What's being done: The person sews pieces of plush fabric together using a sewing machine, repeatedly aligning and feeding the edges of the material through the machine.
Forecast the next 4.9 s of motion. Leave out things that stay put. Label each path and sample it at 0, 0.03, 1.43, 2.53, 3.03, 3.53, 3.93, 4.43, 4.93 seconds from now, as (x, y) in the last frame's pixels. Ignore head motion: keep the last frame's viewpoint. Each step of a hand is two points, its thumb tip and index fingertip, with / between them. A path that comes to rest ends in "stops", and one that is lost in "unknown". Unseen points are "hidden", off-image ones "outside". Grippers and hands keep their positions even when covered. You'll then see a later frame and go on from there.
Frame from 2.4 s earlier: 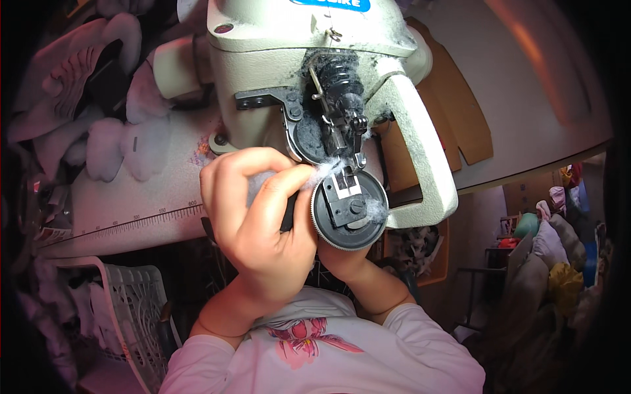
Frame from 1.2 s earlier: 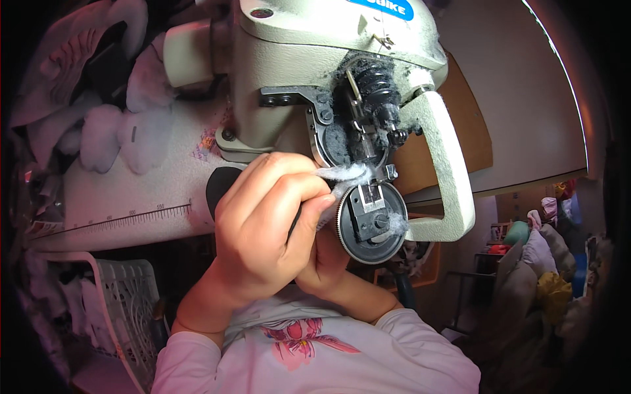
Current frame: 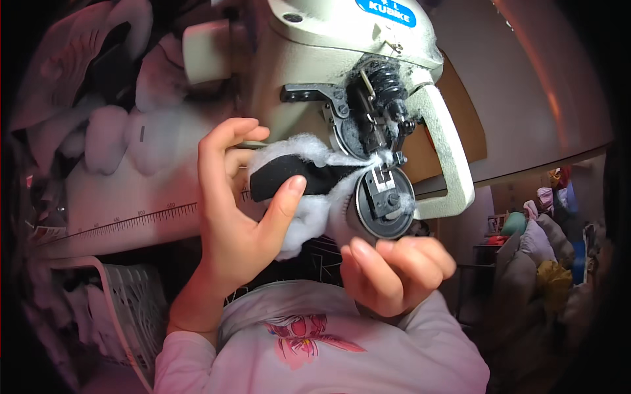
white and black plush fabric piece: (296, 187) (294, 193) (288, 247) (297, 241) (282, 231) (321, 236) (325, 235) (326, 240) (335, 246)
left hand: (285, 178)/(268, 149) (289, 176)/(270, 148) (269, 202)/(271, 204) (269, 226)/(255, 219) (166, 189)/(173, 149) (288, 205)/(305, 154) (284, 202)/(307, 179) (286, 189)/(289, 186) (297, 198)/(286, 198)
right hand: (342, 253)/(350, 246) (341, 245)/(346, 234) (299, 220)/(298, 208) (326, 201)/(311, 179) (312, 197)/(304, 191) (338, 185)/(330, 164) (365, 188)/(360, 176) (358, 193)/(352, 182) (353, 183)/(342, 166)

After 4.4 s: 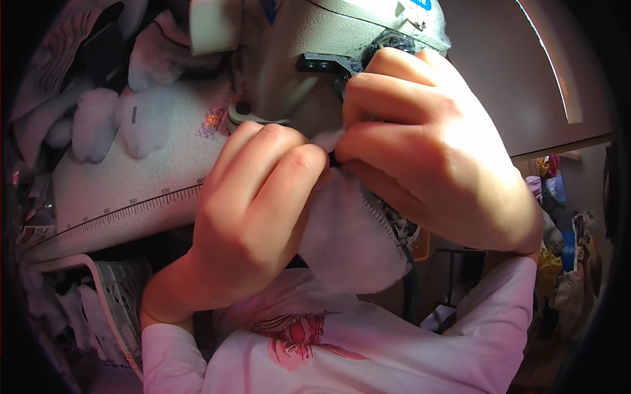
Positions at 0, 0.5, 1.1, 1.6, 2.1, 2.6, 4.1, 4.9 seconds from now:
white and black plush fabric piece: (345, 217) (358, 221) (343, 220) (332, 202) (349, 200) (352, 169) (325, 154) (339, 157)
left hand: (299, 165)/(307, 160) (313, 174)/(306, 172) (314, 160)/(316, 142) (325, 156)/(316, 153) (341, 143)/(339, 139) (356, 152)/(367, 143) (335, 176)/(318, 131) (345, 164)/(336, 141)
right hand: (374, 168)/(371, 156) (372, 157)/(368, 137) (370, 162)/(366, 144) (482, 176)/(465, 165) (478, 229)/(472, 207) (326, 231)/(320, 217) (329, 194)/(328, 175) (375, 190)/(372, 165)

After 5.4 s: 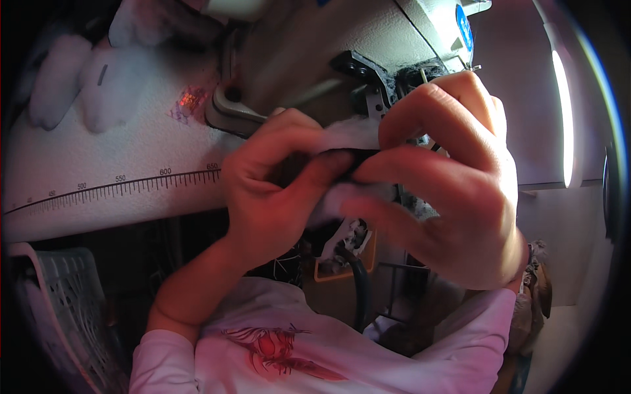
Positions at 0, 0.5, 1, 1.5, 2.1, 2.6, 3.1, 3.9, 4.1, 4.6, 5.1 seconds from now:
white and black plush fabric piece: (350, 163) (350, 169) (352, 171) (349, 166) (356, 166) (365, 159) (349, 160) (303, 167) (287, 116) (294, 151) (327, 178)
left hand: (336, 159)/(341, 151) (344, 163)/(348, 150) (340, 158)/(339, 149) (345, 172)/(341, 150) (336, 164)/(326, 156) (345, 169)/(343, 165) (344, 174)/(353, 166) (335, 180)/(344, 165) (328, 170)/(352, 164) (319, 190)/(324, 173) (341, 163)/(342, 159)
right hand: (364, 200)/(383, 176) (382, 178)/(381, 168) (393, 168)/(393, 156) (390, 156)/(395, 150) (518, 250)/(483, 229) (493, 225)/(471, 211) (344, 187)/(354, 169) (270, 211)/(292, 174) (269, 214)/(288, 163) (273, 214)/(285, 182) (298, 224)/(300, 185)

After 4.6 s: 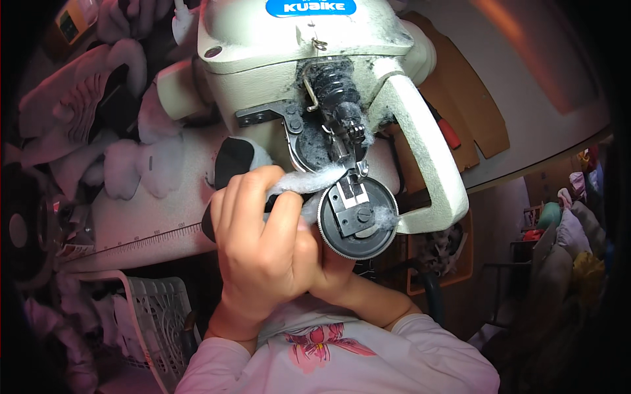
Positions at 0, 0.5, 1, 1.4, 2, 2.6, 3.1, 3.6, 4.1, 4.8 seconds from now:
white and black plush fabric piece: (281, 185) (306, 203) (296, 190) (282, 209) (306, 186) (261, 217) (266, 208) (261, 221) (251, 234) (256, 232)
left hand: (292, 216)/(294, 200) (298, 190)/(293, 187) (291, 205)/(287, 198) (274, 211)/(263, 207) (308, 198)/(306, 195) (313, 254)/(264, 201) (247, 151)/(254, 140) (251, 183)/(264, 174) (228, 223)/(242, 199) (241, 224)/(232, 209)
right hand: (290, 238)/(290, 210) (301, 245)/(296, 212) (287, 241)/(290, 213) (283, 244)/(283, 222) (311, 239)/(330, 205) (318, 235)/(296, 193) (299, 243)/(281, 228) (278, 238)/(277, 216) (271, 218)/(265, 212) (284, 225)/(277, 213)

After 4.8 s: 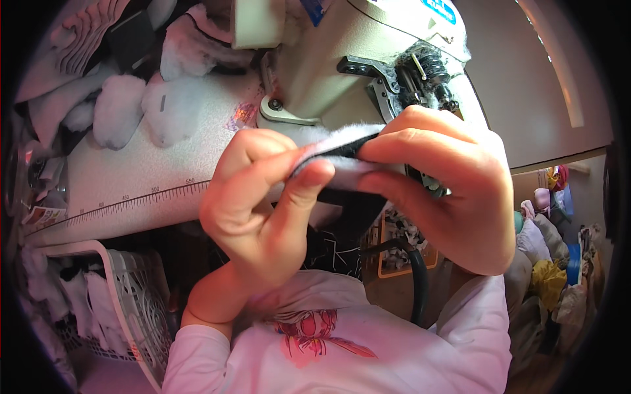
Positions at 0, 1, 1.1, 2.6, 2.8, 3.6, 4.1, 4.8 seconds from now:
white and black plush fabric piece: (345, 177) (375, 178) (379, 177) (392, 165) (383, 156) (355, 157) (367, 147) (368, 151)
left hand: (328, 168)/(315, 152) (347, 155)/(366, 114) (349, 151)/(365, 121) (369, 144)/(380, 136) (359, 143)/(378, 135) (347, 181)/(333, 138) (352, 155)/(353, 148) (363, 157)/(375, 142)
right hand: (372, 173)/(379, 158) (415, 153)/(429, 132) (425, 152)/(441, 132) (382, 238)/(385, 218) (333, 220)/(343, 208) (395, 197)/(402, 194) (412, 205)/(421, 200) (381, 173)/(384, 159)

